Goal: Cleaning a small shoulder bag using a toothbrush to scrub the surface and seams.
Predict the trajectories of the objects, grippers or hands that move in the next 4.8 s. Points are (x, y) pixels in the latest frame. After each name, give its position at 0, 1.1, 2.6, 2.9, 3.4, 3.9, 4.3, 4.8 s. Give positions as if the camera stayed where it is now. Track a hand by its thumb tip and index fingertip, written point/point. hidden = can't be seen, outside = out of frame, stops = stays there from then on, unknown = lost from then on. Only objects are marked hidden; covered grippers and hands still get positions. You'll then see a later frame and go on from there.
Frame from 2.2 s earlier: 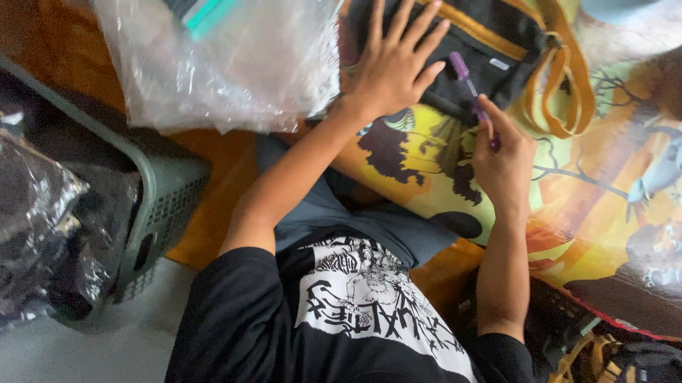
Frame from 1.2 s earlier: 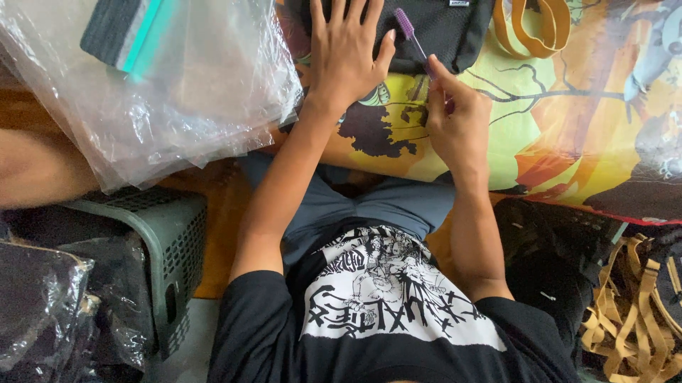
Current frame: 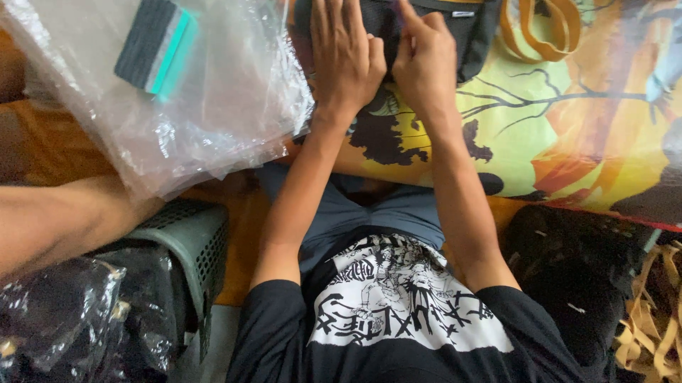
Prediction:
black shoulder bag with tan strap: (392, 32) (401, 6) (399, 48) (413, 10) (415, 10) (414, 10) stops
purple toothbrush: (399, 9) (429, 1) (449, 62) (487, 21) (484, 34) (478, 53) (482, 48) (465, 55)
left hand: (369, 32)/outside (372, 29)/outside (381, 35)/outside (379, 38)/outside (380, 37)/outside (398, 37)/outside stops
right hand: (411, 30)/outside (445, 49)/(444, 11) (475, 60)/(480, 43) (495, 57)/(495, 37) (495, 71)/(495, 49) (492, 82)/(491, 63) (490, 79)/(489, 60) (479, 86)/(477, 65)

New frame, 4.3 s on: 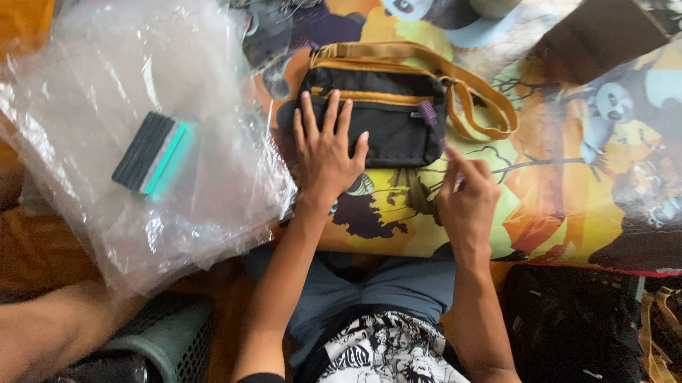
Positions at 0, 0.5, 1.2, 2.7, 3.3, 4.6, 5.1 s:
black shoulder bag with tan strap: (373, 115) (374, 115) (367, 115) (404, 127) (403, 129) (414, 127) (413, 132)
purple toothbrush: (439, 140) (426, 146) (440, 142) (423, 118) (452, 113) (438, 135) (459, 133)
left hand: (366, 135)/(349, 101) (364, 135)/(349, 101) (362, 137)/(328, 99) (341, 125)/(332, 117) (341, 125)/(330, 114) (343, 128)/(345, 97) (355, 121)/(345, 122)
right hand: (451, 164)/(446, 149) (443, 170)/(438, 153) (455, 169)/(451, 151) (438, 142)/(430, 129) (464, 137)/(458, 122) (456, 157)/(451, 141) (469, 160)/(464, 144)

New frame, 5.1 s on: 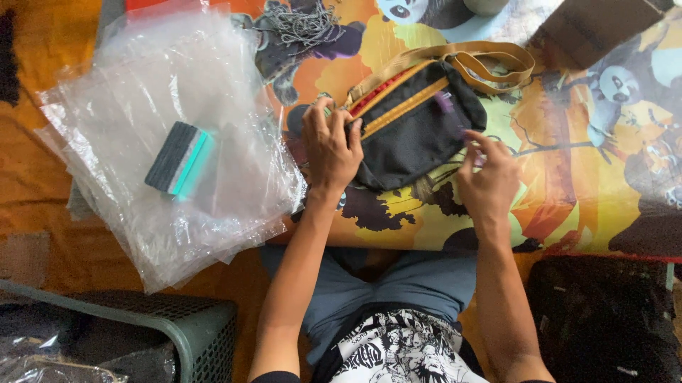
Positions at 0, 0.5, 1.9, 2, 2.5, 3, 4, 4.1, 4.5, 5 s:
black shoulder bag with tan strap: (413, 126) (421, 128) (387, 104) (384, 107) (385, 108) (383, 105) (396, 109) stops
purple toothbrush: (458, 124) (500, 153) (433, 157) (451, 143) (471, 137) (451, 149) (485, 153) (427, 171) (432, 170) (490, 140)
left hand: (358, 119)/(349, 121) (366, 135)/(364, 147) (400, 113)/(407, 103) (402, 116)/(408, 108) (404, 115)/(407, 109) (404, 124)/(409, 119) (379, 90)/(394, 98) (379, 92)/(395, 102) (377, 87)/(384, 97) (377, 94)/(383, 107)
right hand: (470, 150)/(464, 134) (497, 182)/(474, 183) (456, 160)/(458, 184) (468, 151)/(465, 176) (479, 147)/(472, 170) (466, 155)/(464, 172) (480, 165)/(478, 156) (447, 176)/(453, 167) (452, 172)/(457, 162) (491, 159)/(488, 151)

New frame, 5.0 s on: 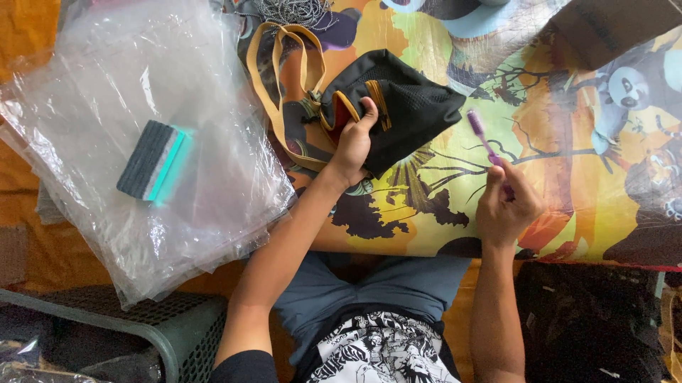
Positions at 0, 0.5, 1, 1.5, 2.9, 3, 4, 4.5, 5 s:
black shoulder bag with tan strap: (386, 110) (390, 112) (380, 106) (373, 105) (374, 103) (374, 105) (374, 101) (372, 109) (408, 146)
purple toothbrush: (489, 151) (454, 166) (465, 145) (458, 150) (447, 157) (474, 138) (442, 154) (457, 149) (471, 166)
left hand: (369, 93)/(376, 105) (374, 94)/(378, 105) (374, 109)/(385, 120) (414, 148)/(408, 131) (399, 130)/(398, 118) (399, 128)/(399, 117) (399, 125)/(401, 118) (392, 110)/(401, 116) (404, 149)/(363, 154)
right hand: (489, 172)/(487, 162) (476, 177)/(467, 165) (471, 159)/(462, 174) (469, 161)/(460, 174) (467, 169)/(457, 177) (486, 150)/(474, 161) (464, 162)/(451, 171) (467, 162)/(466, 169) (488, 177)/(489, 178)

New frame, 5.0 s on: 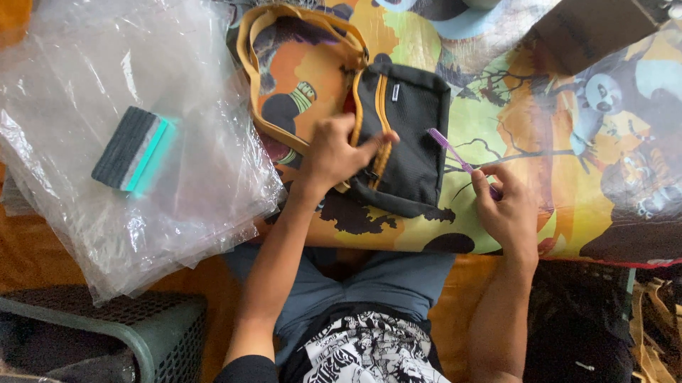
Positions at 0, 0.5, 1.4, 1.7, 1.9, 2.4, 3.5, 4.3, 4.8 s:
black shoulder bag with tan strap: (400, 136) (436, 156) (437, 163) (436, 164) (437, 165) (439, 163) (438, 148) stops
purple toothbrush: (460, 160) (413, 121) (457, 130) (435, 141) (456, 137) (447, 140) (452, 122) (449, 150) (472, 120)
left hand: (396, 139)/(354, 144) (405, 154)/(387, 150) (397, 154)/(389, 156) (393, 153)/(387, 148) (387, 146)/(375, 130) (380, 145)/(378, 124) (387, 101)/(401, 84) (385, 104)/(399, 86) (385, 103)/(399, 91)
right hand: (477, 170)/(477, 172) (443, 147)/(432, 127) (479, 158)/(469, 140) (464, 163)/(453, 146) (474, 162)/(467, 150) (486, 144)/(466, 138) (481, 133)/(467, 127) (487, 143)/(472, 141) (504, 137)/(490, 131)

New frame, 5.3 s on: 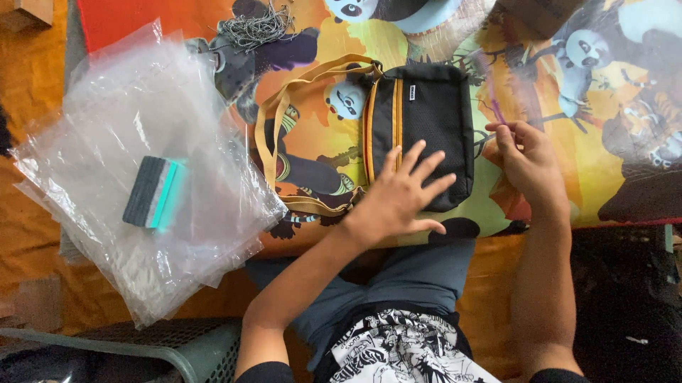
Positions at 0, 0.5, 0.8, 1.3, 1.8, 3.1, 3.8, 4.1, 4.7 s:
black shoulder bag with tan strap: (419, 136) (436, 105) (401, 122) (401, 123) (404, 123) (394, 127) stops
purple toothbrush: (494, 104) (545, 112) (421, 155) (428, 123) (379, 145) (423, 101) (404, 130) (455, 107) (402, 136)
left hand: (441, 225)/(451, 173) (366, 85)/(382, 91) (366, 122)/(315, 111) (366, 150)/(339, 111) (354, 148)/(338, 117) (356, 151)/(330, 107) (357, 152)/(341, 117) (358, 152)/(342, 117) (355, 153)/(325, 113)
right hand: (499, 128)/(488, 131) (539, 132)/(520, 126) (444, 164)/(440, 152) (449, 137)/(441, 127) (405, 159)/(395, 144) (430, 123)/(425, 107) (431, 140)/(419, 128) (472, 132)/(463, 115) (421, 153)/(412, 142)

